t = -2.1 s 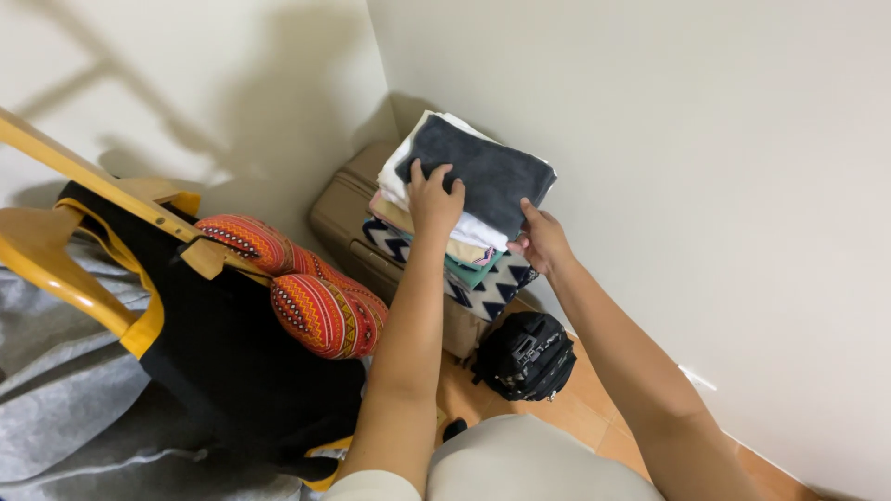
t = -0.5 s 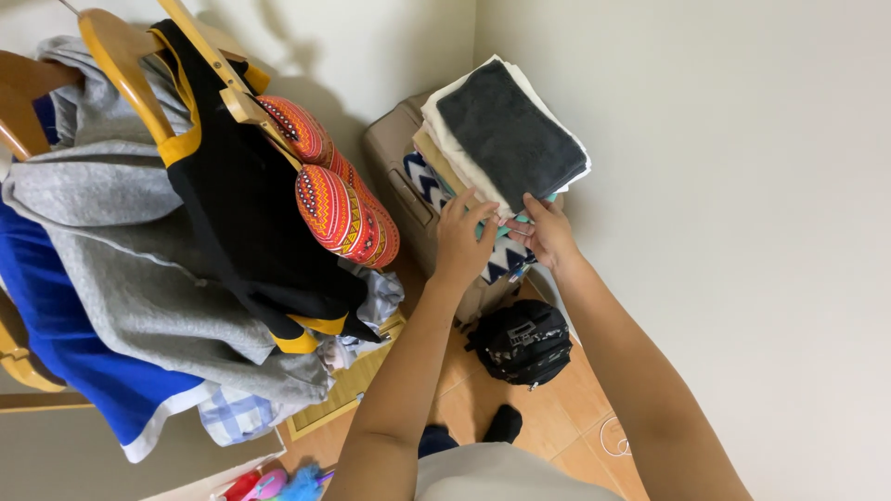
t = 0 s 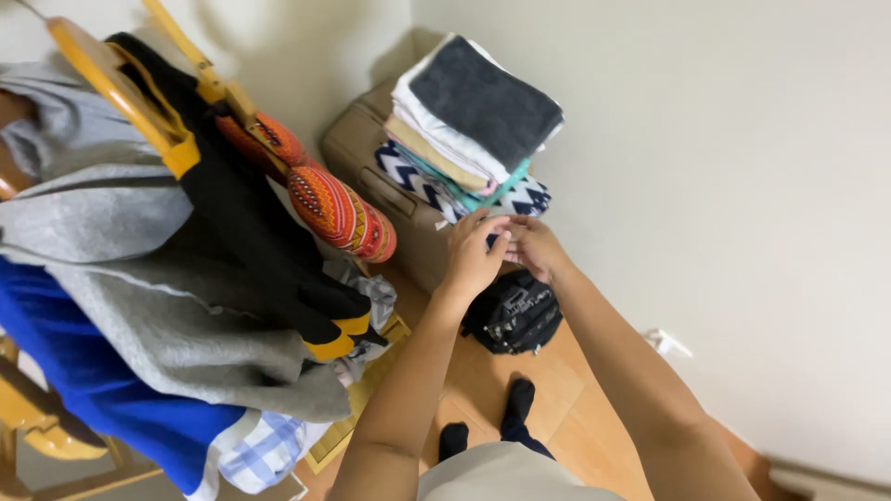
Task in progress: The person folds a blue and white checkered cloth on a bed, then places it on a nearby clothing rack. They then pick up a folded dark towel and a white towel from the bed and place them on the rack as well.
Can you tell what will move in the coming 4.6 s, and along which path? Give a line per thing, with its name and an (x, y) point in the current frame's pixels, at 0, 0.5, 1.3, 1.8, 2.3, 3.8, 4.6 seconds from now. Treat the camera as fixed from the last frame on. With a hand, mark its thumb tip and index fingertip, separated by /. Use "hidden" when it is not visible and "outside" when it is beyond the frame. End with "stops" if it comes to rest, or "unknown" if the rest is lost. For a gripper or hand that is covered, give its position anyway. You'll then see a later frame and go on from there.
left hand: (506, 236)/(504, 218) (663, 352)/(667, 339) outside outside outside outside outside
right hand: (506, 225)/(502, 219) (657, 354)/(655, 343) outside outside outside outside outside

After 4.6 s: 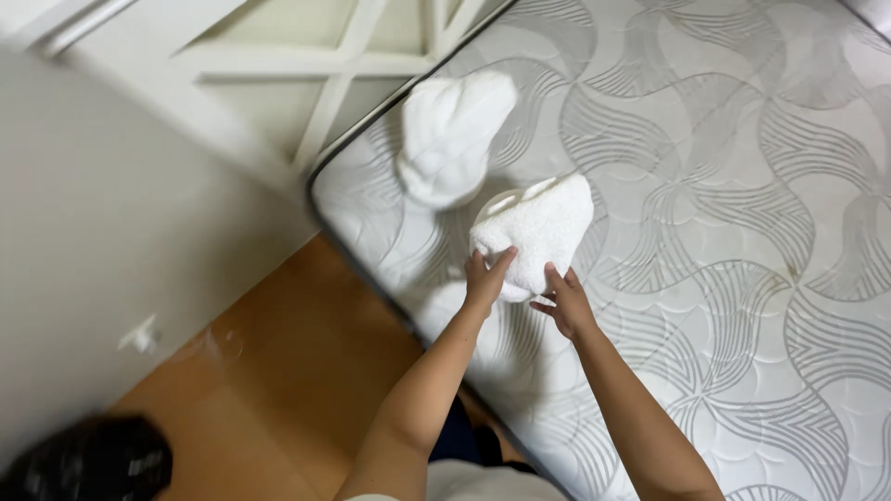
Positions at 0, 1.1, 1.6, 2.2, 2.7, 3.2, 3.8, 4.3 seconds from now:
white folded towel: (533, 234) outside outside outside outside outside stops
left hand: (514, 250)/(490, 248) outside outside outside outside outside outside outside
right hand: (550, 264)/(549, 261) outside outside outside outside outside outside outside

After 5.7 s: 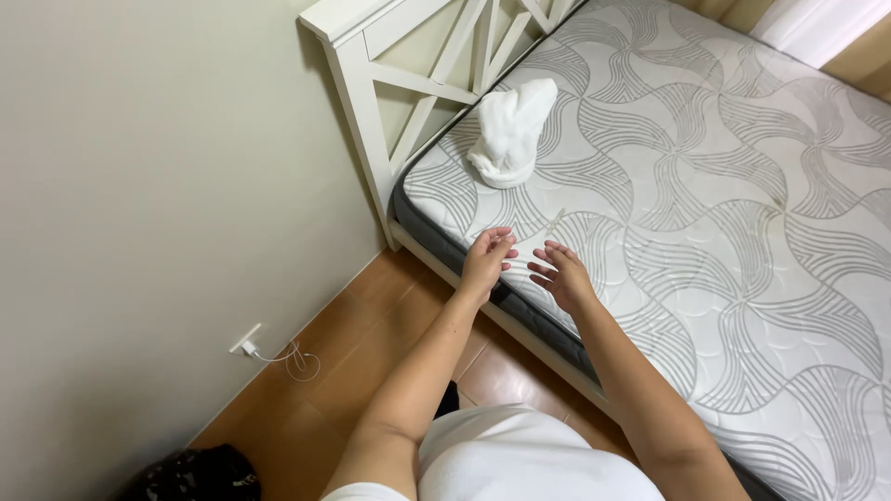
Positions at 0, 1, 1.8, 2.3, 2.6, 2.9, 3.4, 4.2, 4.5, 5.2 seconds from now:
white folded towel: (511, 132) (504, 134) (506, 160) (467, 201) (447, 226) (438, 270) (420, 374) outside outside outside
left hand: (510, 237)/(512, 231) (504, 167)/(483, 165) (493, 180)/(483, 185) (460, 230)/(445, 231) (440, 259)/(420, 259) (441, 315)/(418, 314) (450, 452)/(422, 452) outside outside outside
right hand: (550, 247)/(547, 242) (526, 166)/(529, 170) (518, 165)/(522, 167) (486, 209)/(487, 203) (468, 237)/(467, 227) (472, 289)/(462, 269) (471, 411)/(453, 387) outside outside outside

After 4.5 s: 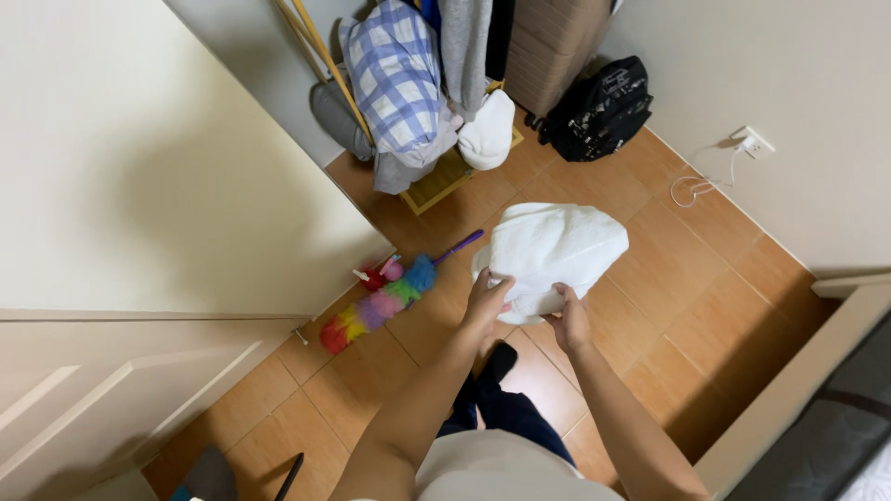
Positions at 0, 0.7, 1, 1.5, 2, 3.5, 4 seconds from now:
white folded towel: (551, 256) (503, 207) (497, 178) (494, 143) (479, 149) (479, 149) hidden
left hand: (513, 277)/(502, 264) (476, 212)/(467, 209) (469, 180)/(461, 176) (469, 158)/(454, 152) (480, 174)/(477, 170) outside outside
right hand: (563, 287)/(561, 278) (515, 217)/(516, 214) (502, 184)/(507, 180) (501, 151)/(506, 145) (505, 168)/(502, 164) outside outside

